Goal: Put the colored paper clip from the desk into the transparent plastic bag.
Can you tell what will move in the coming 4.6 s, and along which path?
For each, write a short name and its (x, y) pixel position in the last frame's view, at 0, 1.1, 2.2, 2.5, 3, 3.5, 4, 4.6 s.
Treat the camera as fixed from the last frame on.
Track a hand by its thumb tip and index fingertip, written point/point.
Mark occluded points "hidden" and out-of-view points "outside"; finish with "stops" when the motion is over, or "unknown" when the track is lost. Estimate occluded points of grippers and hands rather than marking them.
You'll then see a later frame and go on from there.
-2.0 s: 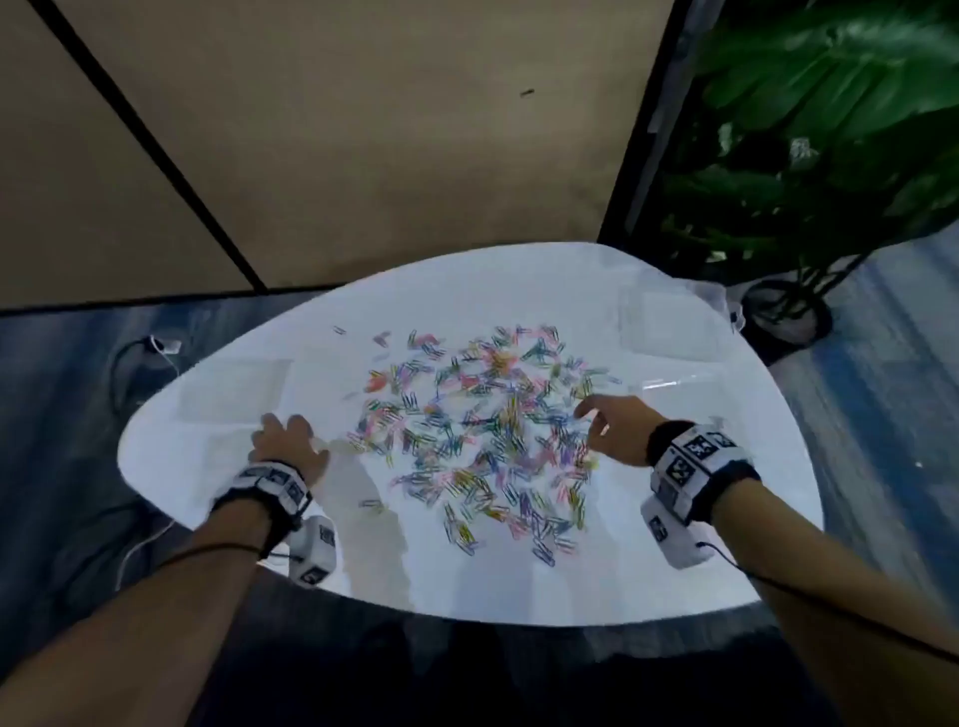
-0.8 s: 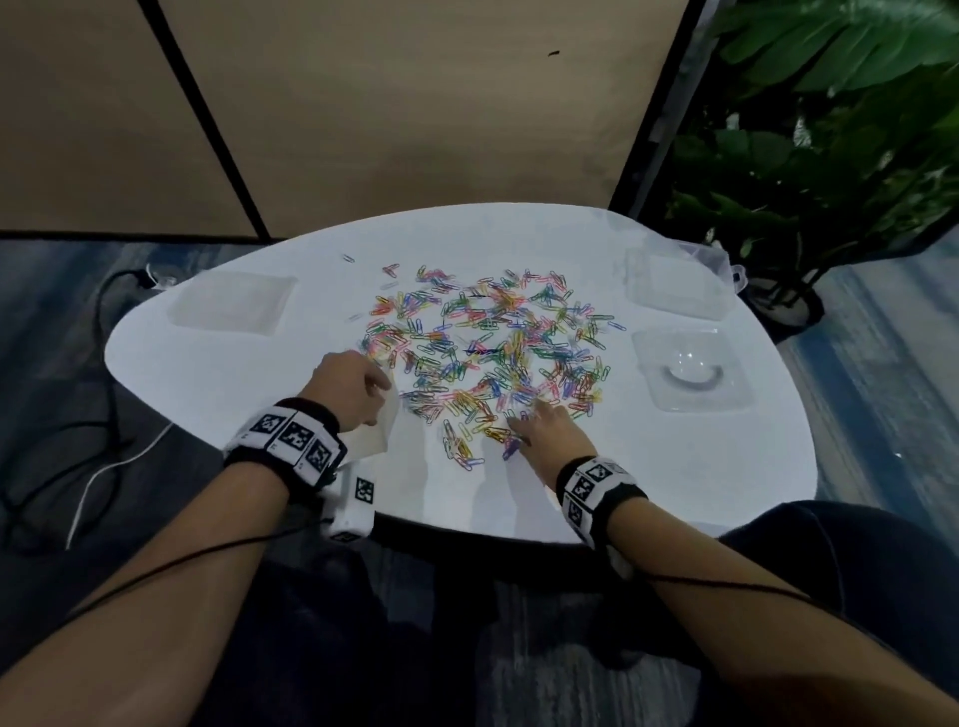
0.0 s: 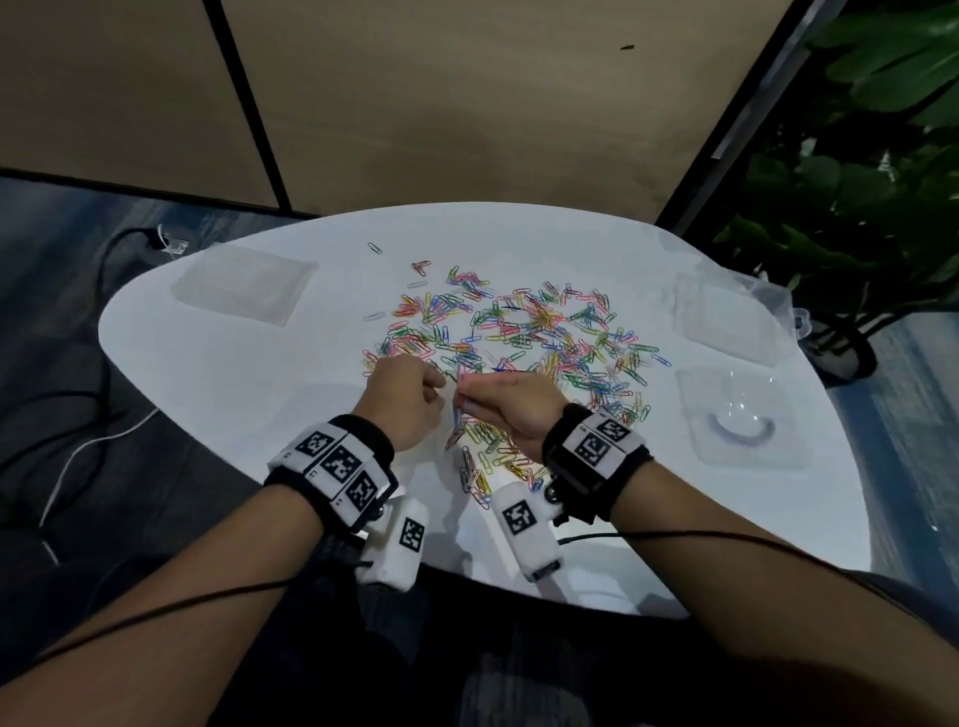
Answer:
transparent plastic bag: (439, 420) (438, 415) (468, 421) (461, 427) (436, 420) (435, 421) (451, 419) (446, 416)
bunch of colored paper clips: hidden hidden hidden hidden (541, 451) (513, 429) (485, 383) hidden
left hand: (437, 395)/(443, 385) (440, 390)/(442, 379) (455, 397)/(456, 404) (449, 398)/(456, 398) (425, 391)/(431, 405) (428, 395)/(434, 401) (440, 398)/(446, 412) (427, 389)/(434, 416)
right hand: (463, 391)/(460, 390) (567, 515)/(605, 438) (502, 398)/(497, 396) (493, 419)/(472, 416) (526, 478)/(543, 426) (523, 425)/(526, 431) (501, 370)/(486, 374) (485, 402)/(469, 393)

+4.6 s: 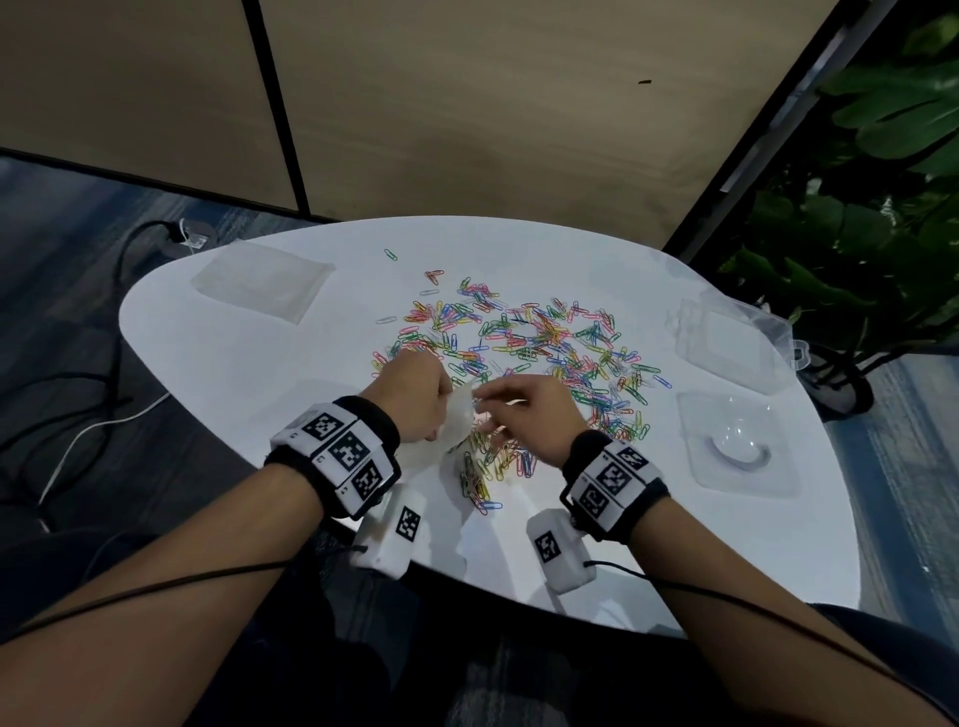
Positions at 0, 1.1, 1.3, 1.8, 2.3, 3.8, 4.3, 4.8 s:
transparent plastic bag: (453, 420) (426, 418) (440, 420) (434, 453) (439, 422) (417, 431) (361, 373) (327, 380)
bunch of colored paper clips: hidden (509, 408) (478, 387) hidden hidden hidden hidden hidden
left hand: (435, 392)/(441, 418) (408, 388)/(416, 418) (425, 391)/(427, 421) (442, 404)/(450, 427) (422, 389)/(427, 418) (418, 383)/(429, 387) (328, 324)/(340, 326) (306, 358)/(322, 360)
right hand: (491, 408)/(476, 398) (511, 410)/(511, 409) (489, 385)/(480, 379) (451, 434)/(444, 422) (513, 427)/(503, 414) (441, 372)/(435, 375) (433, 315)/(409, 311) (420, 447)/(404, 409)

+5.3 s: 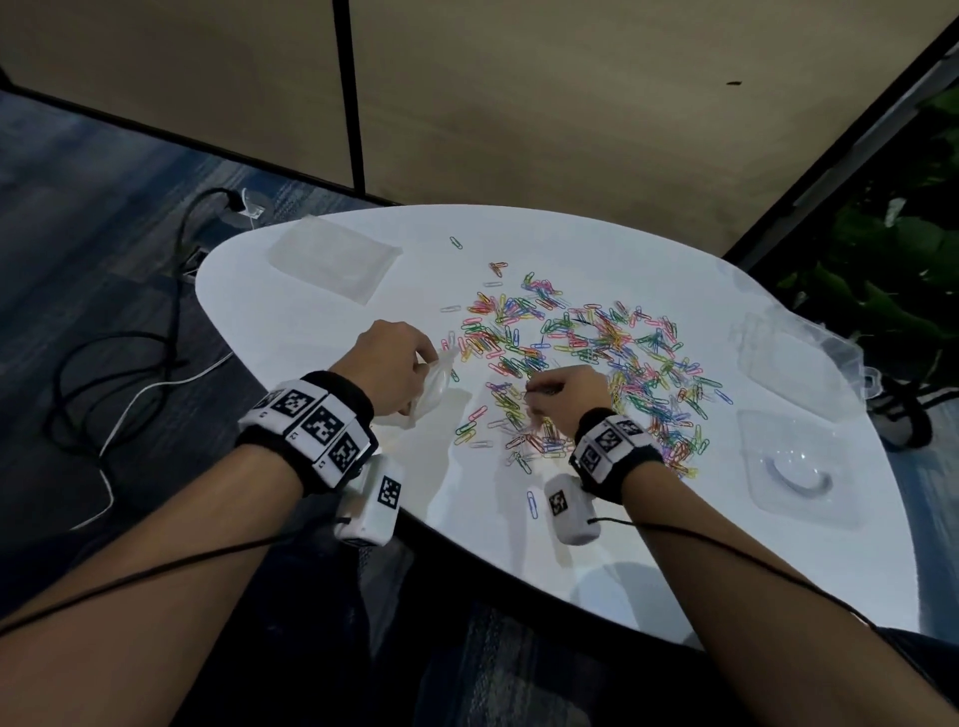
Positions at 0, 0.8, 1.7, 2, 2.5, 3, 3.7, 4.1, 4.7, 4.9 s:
transparent plastic bag: (430, 388) (429, 407) (438, 381) (443, 388) (446, 396) (434, 418) (441, 387) (446, 389) (474, 404) (478, 405)
bunch of colored paper clips: (529, 399) (446, 375) hidden hidden hidden hidden hidden hidden hidden hidden
bunch of colored paper clips: hidden hidden hidden hidden (512, 371) (448, 371) hidden hidden hidden hidden
bunch of colored paper clips: hidden hidden hidden hidden hidden hidden hidden hidden (598, 420) (571, 380)
left hand: (421, 363)/(433, 365) (431, 361)/(447, 373) (413, 366)/(429, 366) (417, 371)/(435, 376) (422, 378)/(437, 378) (437, 361)/(448, 365) (414, 370)/(432, 379) (422, 378)/(439, 384) (456, 381)/(470, 383) (463, 379)/(473, 384)
right hand: (532, 396)/(528, 393) (455, 381)/(444, 380) (493, 472)/(464, 444) (528, 450)/(514, 445) (518, 377)/(517, 373) (445, 388)/(438, 390) (497, 392)/(464, 386) (550, 507)/(522, 461) (605, 418)/(595, 417) (578, 383)/(576, 374)

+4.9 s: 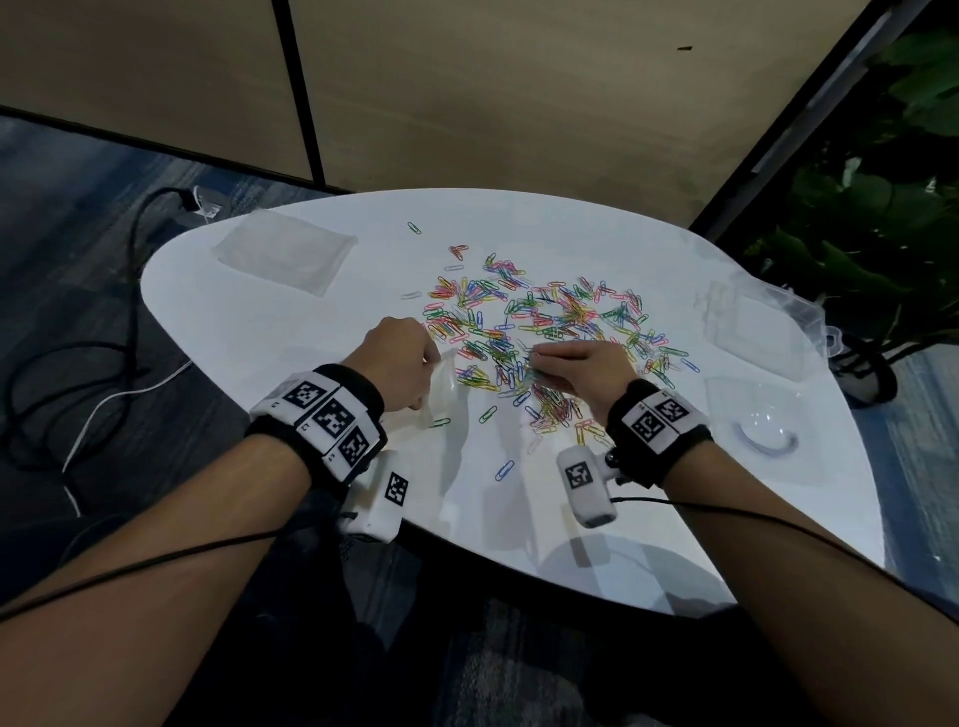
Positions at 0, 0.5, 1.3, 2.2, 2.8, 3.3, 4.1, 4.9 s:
transparent plastic bag: (437, 390) (433, 417) (430, 375) (443, 387) (431, 401) (417, 398) (447, 402) (487, 403)
bunch of colored paper clips: hidden hidden hidden (559, 390) (451, 374) hidden hidden hidden
left hand: (419, 365)/(432, 370) (439, 361)/(453, 367) (411, 338)/(425, 345) (430, 357)/(442, 358) (427, 355)/(439, 360) (414, 349)/(430, 359) (430, 371)/(444, 384) (480, 378)/(483, 387)
right hand: (537, 361)/(536, 352) (455, 389)/(445, 381) (473, 432)/(443, 415) (561, 396)/(558, 389) (462, 381)/(454, 370) (465, 364)/(437, 365) (545, 439)/(519, 403) (560, 345)/(560, 345)

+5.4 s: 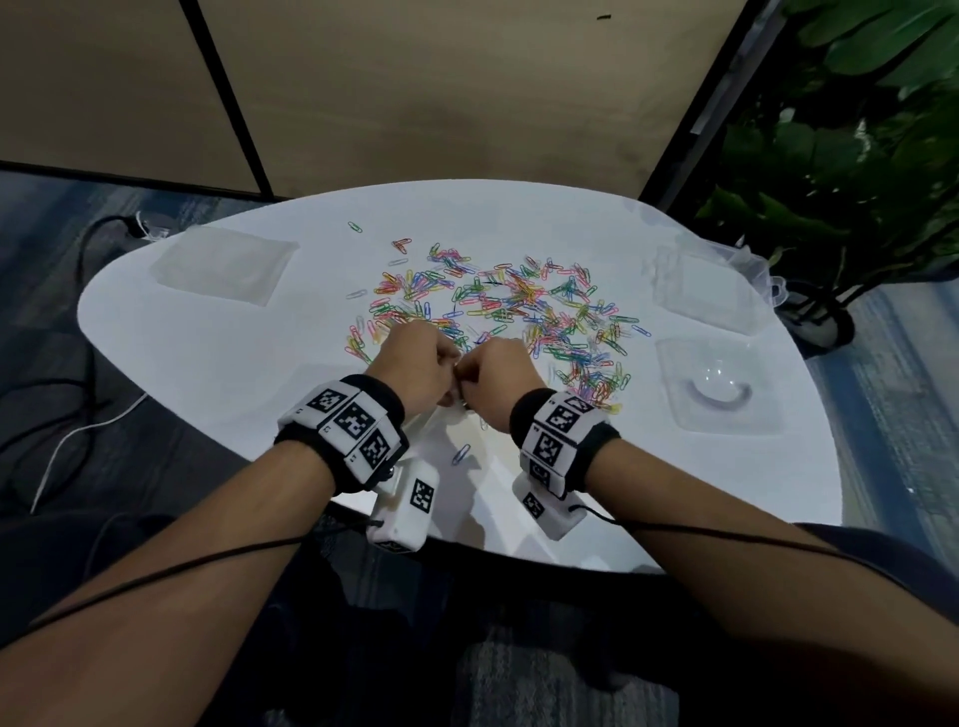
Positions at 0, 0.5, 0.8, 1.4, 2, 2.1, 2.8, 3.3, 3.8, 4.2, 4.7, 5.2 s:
transparent plastic bag: (435, 417) (451, 380) (452, 387) (452, 389) (434, 415) (430, 414) (435, 382) (407, 388) (401, 381) (416, 386) (405, 403) (403, 402)
bunch of colored paper clips: hidden (592, 391) (578, 393) (566, 374) (455, 373) (456, 370) hidden hidden hidden hidden hidden hidden
bunch of colored paper clips: hidden hidden hidden hidden hidden hidden hidden hidden (499, 362) (490, 337) (423, 355) hidden
left hand: (441, 361)/(458, 372) (431, 354)/(448, 356) (436, 359)/(452, 368) (437, 364)/(448, 375) (443, 364)/(452, 359) (447, 370)/(454, 353) (433, 352)/(446, 331) (391, 354)/(402, 338) (382, 348)/(393, 334) (409, 352)/(419, 337) stops
right hand: (473, 377)/(458, 392) (582, 424)/(605, 365) (560, 421)/(583, 371) (561, 372)/(568, 375) (461, 381)/(454, 371) (461, 383)/(448, 375) (499, 356)/(478, 357) (519, 416)/(557, 372) (502, 367)/(501, 366) (499, 332)/(494, 326) (429, 363)/(428, 361) (439, 364)/(414, 362)

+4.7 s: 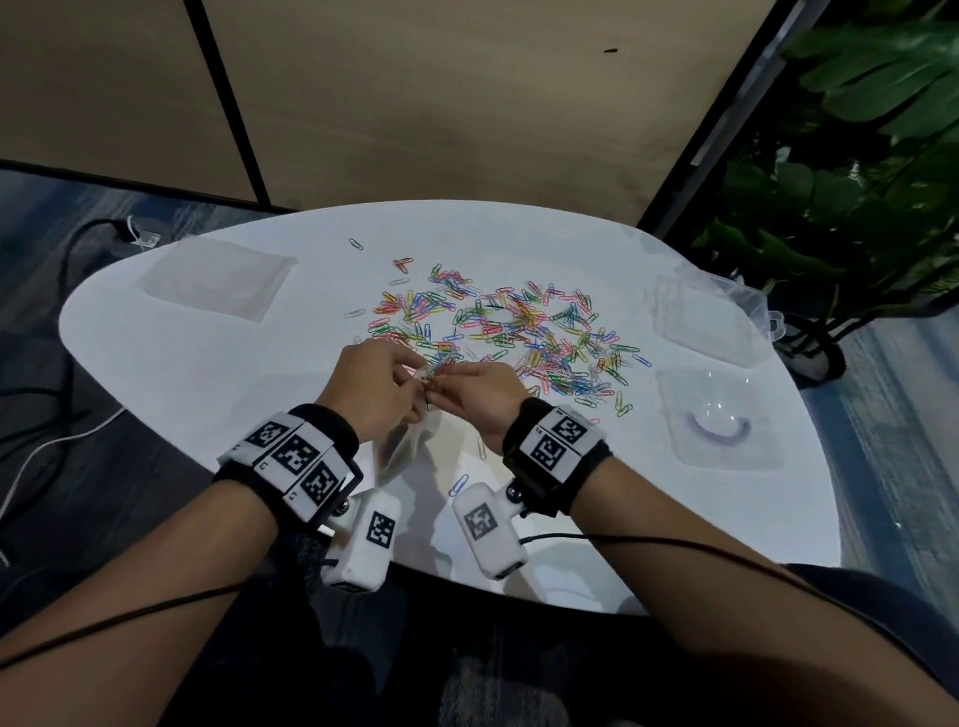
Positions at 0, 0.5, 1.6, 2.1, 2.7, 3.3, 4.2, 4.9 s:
transparent plastic bag: (405, 432) (402, 431) (371, 415) (383, 413) (384, 435) (369, 408) (346, 391) (351, 426)
bunch of colored paper clips: hidden hidden (458, 372) (495, 362) (416, 376) hidden hidden hidden
bunch of colored paper clips: hidden hidden hidden hidden hidden hidden (455, 370) (375, 369)
left hand: (411, 379)/(423, 366) (413, 381)/(426, 365) (348, 378)/(365, 360) (365, 379)/(381, 363) (394, 382)/(411, 366) (340, 368)/(359, 352) (328, 367)/(346, 348) (360, 364)/(372, 352)
right hand: (431, 391)/(430, 389) (442, 393)/(415, 389) (458, 381)/(458, 357) (497, 354)/(497, 354) (422, 382)/(415, 391) (484, 421)/(511, 387) (462, 369)/(460, 372) (375, 380)/(368, 368)

